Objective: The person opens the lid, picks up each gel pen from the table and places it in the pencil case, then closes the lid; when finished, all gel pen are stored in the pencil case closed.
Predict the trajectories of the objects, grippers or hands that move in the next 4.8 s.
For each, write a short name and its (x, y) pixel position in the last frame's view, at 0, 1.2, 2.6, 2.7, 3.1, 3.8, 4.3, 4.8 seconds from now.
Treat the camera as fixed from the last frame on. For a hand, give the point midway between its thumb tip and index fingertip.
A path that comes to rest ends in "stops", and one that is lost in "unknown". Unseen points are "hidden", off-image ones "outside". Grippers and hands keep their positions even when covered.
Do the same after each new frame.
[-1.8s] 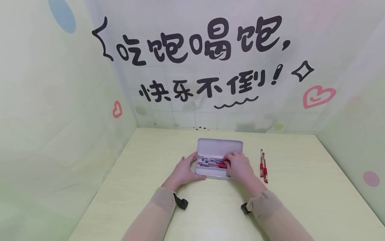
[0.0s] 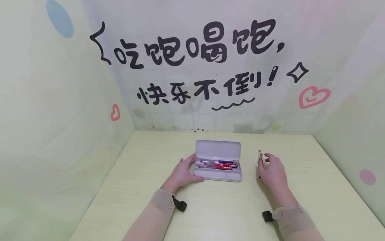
red gel pen: (262, 161) (265, 164) (215, 165) (215, 165) (215, 165) hidden hidden hidden
right hand: (264, 159) (271, 170) (221, 166) (220, 166) (218, 167) (234, 155) (257, 156) (264, 164)

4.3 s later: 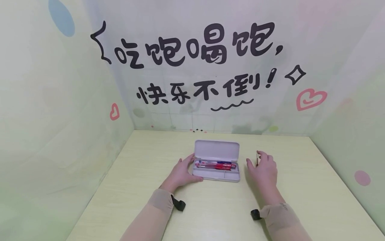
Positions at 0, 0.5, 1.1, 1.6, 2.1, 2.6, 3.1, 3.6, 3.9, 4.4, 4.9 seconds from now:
red gel pen: (257, 161) (257, 161) (257, 164) (257, 162) (250, 153) (224, 154) (214, 162) stops
right hand: (256, 157) (262, 164) (262, 170) (263, 170) (255, 159) (234, 158) (221, 163) (221, 163) (223, 150) (231, 139) (230, 142)

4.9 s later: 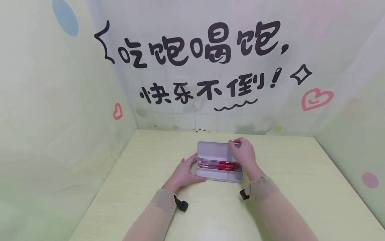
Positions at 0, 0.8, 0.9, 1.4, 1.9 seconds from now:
right hand: (233, 142) (233, 161) (233, 164) (232, 174) (231, 178)

